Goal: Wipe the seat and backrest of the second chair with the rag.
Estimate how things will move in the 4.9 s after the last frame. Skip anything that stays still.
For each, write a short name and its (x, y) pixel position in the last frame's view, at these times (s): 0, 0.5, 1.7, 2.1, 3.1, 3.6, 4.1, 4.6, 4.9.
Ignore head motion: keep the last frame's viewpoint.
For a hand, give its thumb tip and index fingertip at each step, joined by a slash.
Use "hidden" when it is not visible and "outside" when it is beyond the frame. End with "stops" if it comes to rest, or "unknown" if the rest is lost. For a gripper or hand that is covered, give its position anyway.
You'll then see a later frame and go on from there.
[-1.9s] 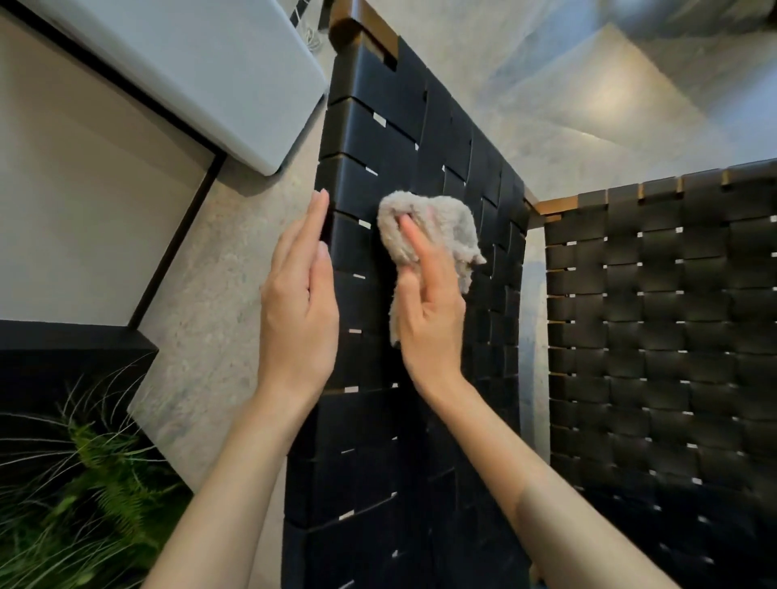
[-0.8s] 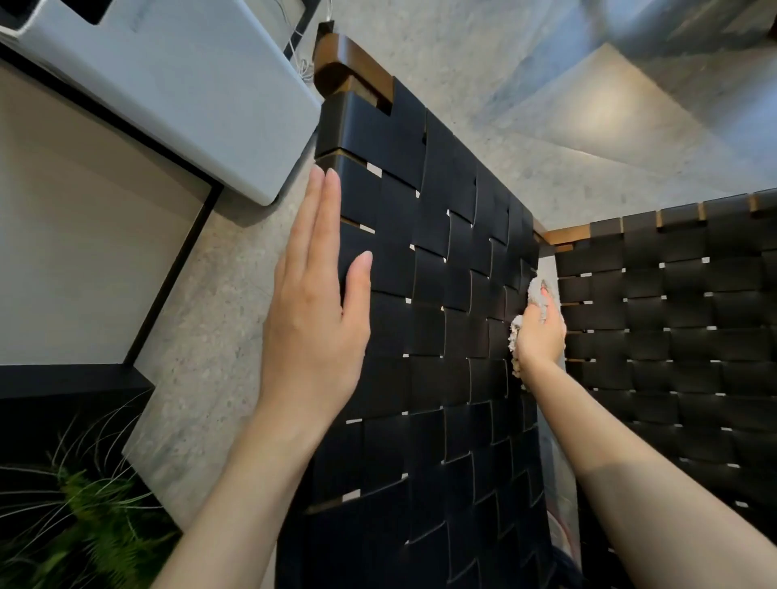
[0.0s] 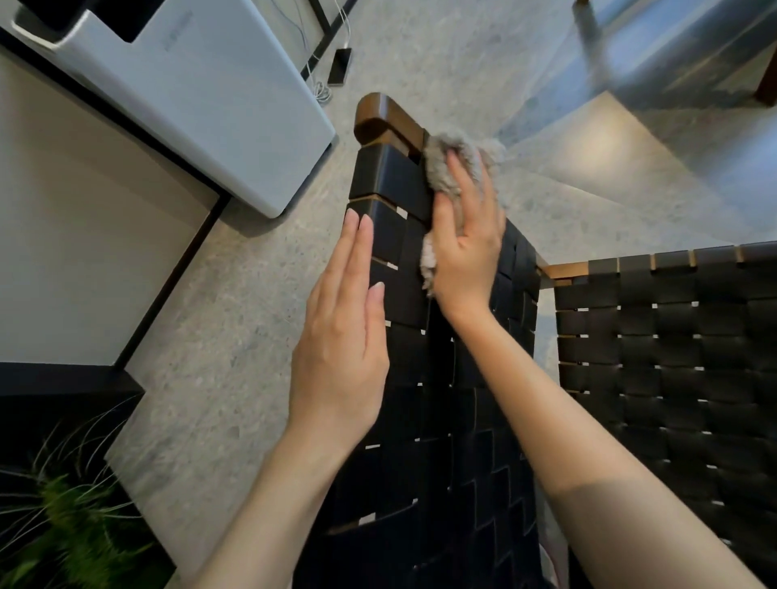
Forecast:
fluffy grey rag: (454, 182) (533, 283) (351, 528) outside outside outside outside outside outside
left hand: (382, 281)/(368, 212) (381, 284)/(370, 215) (303, 573)/(317, 480) outside outside outside outside outside outside
right hand: (444, 197)/(452, 155) (537, 265)/(541, 249) (344, 538)/(335, 482) outside outside outside outside outside outside

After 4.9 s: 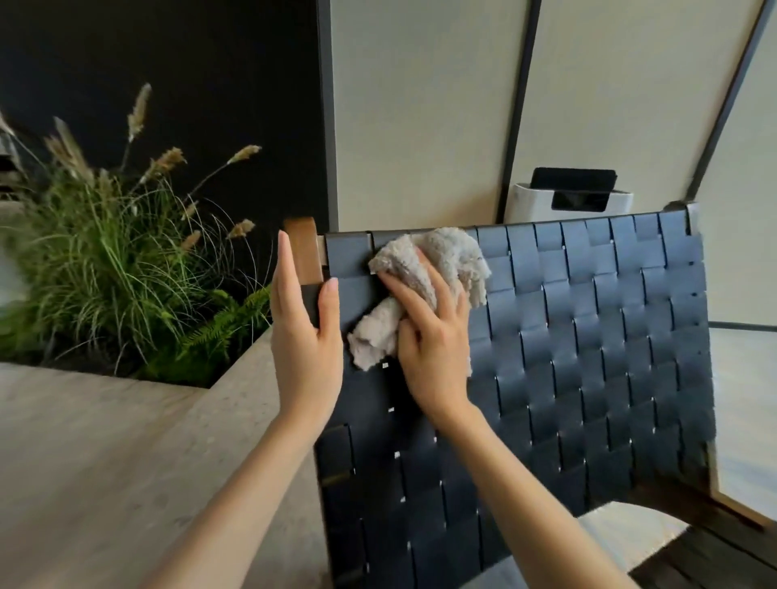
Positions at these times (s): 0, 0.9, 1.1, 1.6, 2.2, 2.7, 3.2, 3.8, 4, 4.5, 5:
fluffy grey rag: (425, 282) (575, 324) (454, 321) (553, 368) (449, 393) (378, 427) (540, 404) (553, 439) (582, 443) (453, 544) (451, 532)
left hand: (331, 279)/(277, 233) (330, 324)/(294, 275) (332, 328)/(301, 278) (341, 372)/(305, 327) (341, 380)/(301, 331) (329, 399)/(306, 345) (355, 440)/(318, 397) (381, 496)/(342, 444) (380, 494)/(342, 442) (376, 495)/(340, 444) (368, 497)/(337, 443)
right hand: (408, 313)/(383, 274) (536, 345)/(561, 297) (432, 374)/(421, 325) (527, 418)/(523, 353) (425, 426)/(427, 360) (344, 449)/(363, 392) (528, 423)/(547, 377) (552, 460)/(558, 416) (572, 467)/(585, 421) outside/(435, 555) (451, 588)/(445, 511)

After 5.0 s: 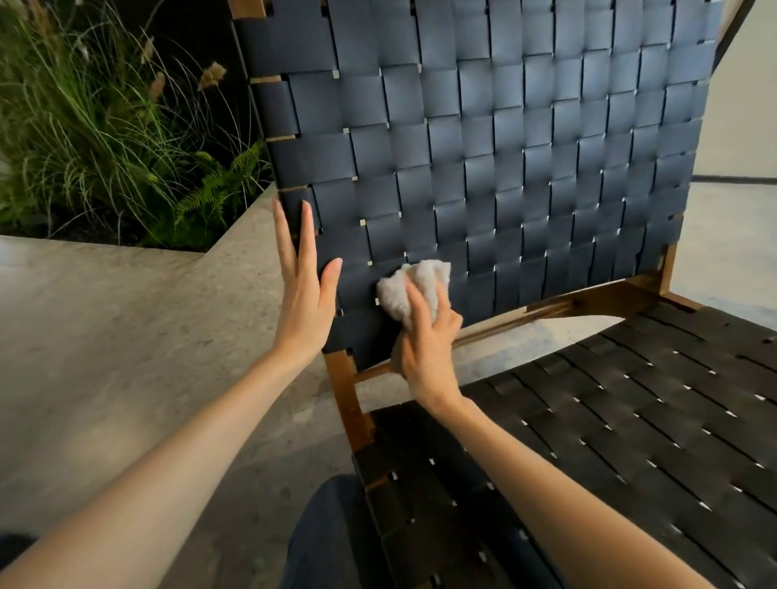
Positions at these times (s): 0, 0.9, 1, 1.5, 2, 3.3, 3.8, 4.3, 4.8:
fluffy grey rag: (414, 293) (353, 428) (357, 431) (355, 422) (349, 426) outside outside outside outside
left hand: (337, 254)/(302, 200) (328, 260)/(296, 206) (328, 261)/(296, 205) (333, 266)/(316, 211) (334, 268)/(322, 225) (336, 549)/(321, 573) outside/(408, 586) outside outside
right hand: (413, 334)/(408, 273) (364, 430)/(334, 423) (366, 432)/(346, 432) (351, 407)/(341, 409) (341, 411)/(337, 401) outside outside outside outside

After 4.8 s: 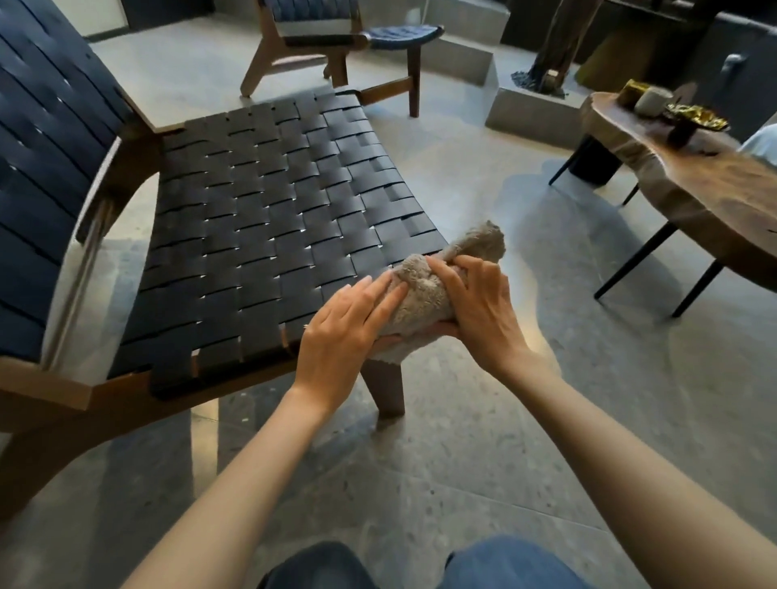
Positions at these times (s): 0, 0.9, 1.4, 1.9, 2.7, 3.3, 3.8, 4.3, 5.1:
fluffy grey rag: (431, 294) (439, 314) (352, 327) (168, 380) (339, 339) (415, 340) (383, 375) (372, 369) (371, 362)
left hand: (369, 322)/(395, 279) (395, 318)/(416, 287) (273, 353)/(296, 310) (100, 434)/(98, 378) (307, 359)/(295, 314) (383, 343)/(409, 313) (339, 383)/(348, 360) (375, 389)/(362, 360) (375, 369)/(364, 355)
right hand: (426, 322)/(431, 255) (434, 330)/(477, 276) (364, 349)/(355, 292) (191, 386)/(161, 359) (355, 353)/(349, 304) (420, 348)/(440, 308) (397, 381)/(403, 348) (391, 380)/(401, 348) (389, 363)/(395, 333)

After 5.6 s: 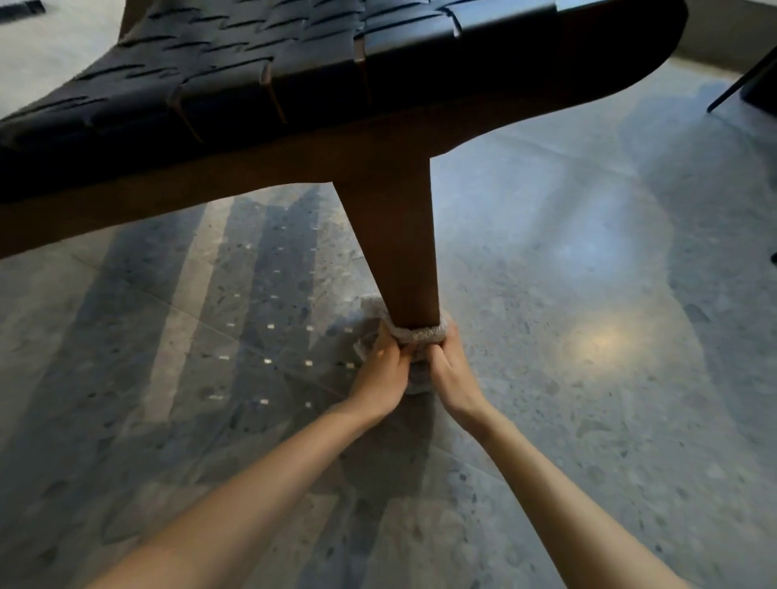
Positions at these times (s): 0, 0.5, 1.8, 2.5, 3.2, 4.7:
fluffy grey rag: (410, 340) (391, 213) (110, 351) outside outside outside
left hand: (413, 339)/(403, 315) (376, 209)/(364, 183) (62, 316)/(39, 299) outside outside outside
right hand: (424, 338)/(419, 302) (413, 225)/(424, 170) (166, 313)/(183, 302) outside outside outside

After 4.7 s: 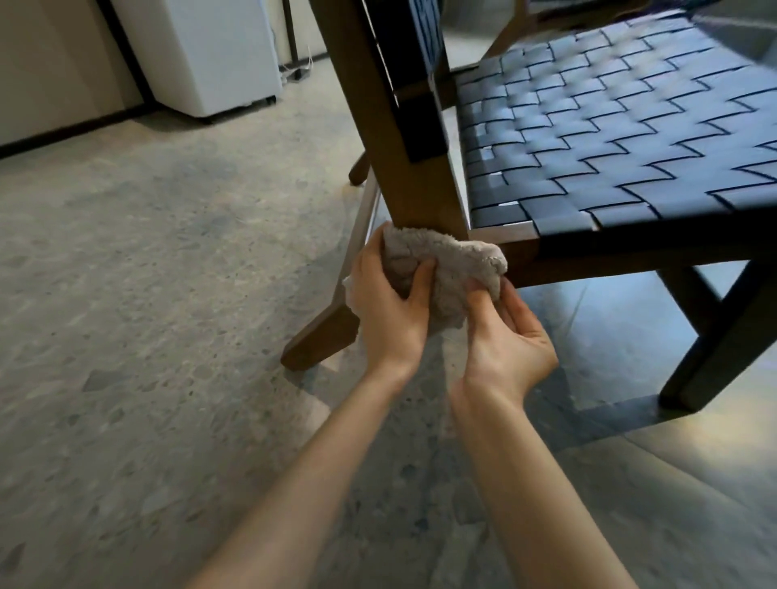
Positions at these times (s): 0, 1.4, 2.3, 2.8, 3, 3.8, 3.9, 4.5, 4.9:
fluffy grey rag: (437, 272) outside (413, 129) (442, 237) (444, 243) hidden hidden hidden hidden

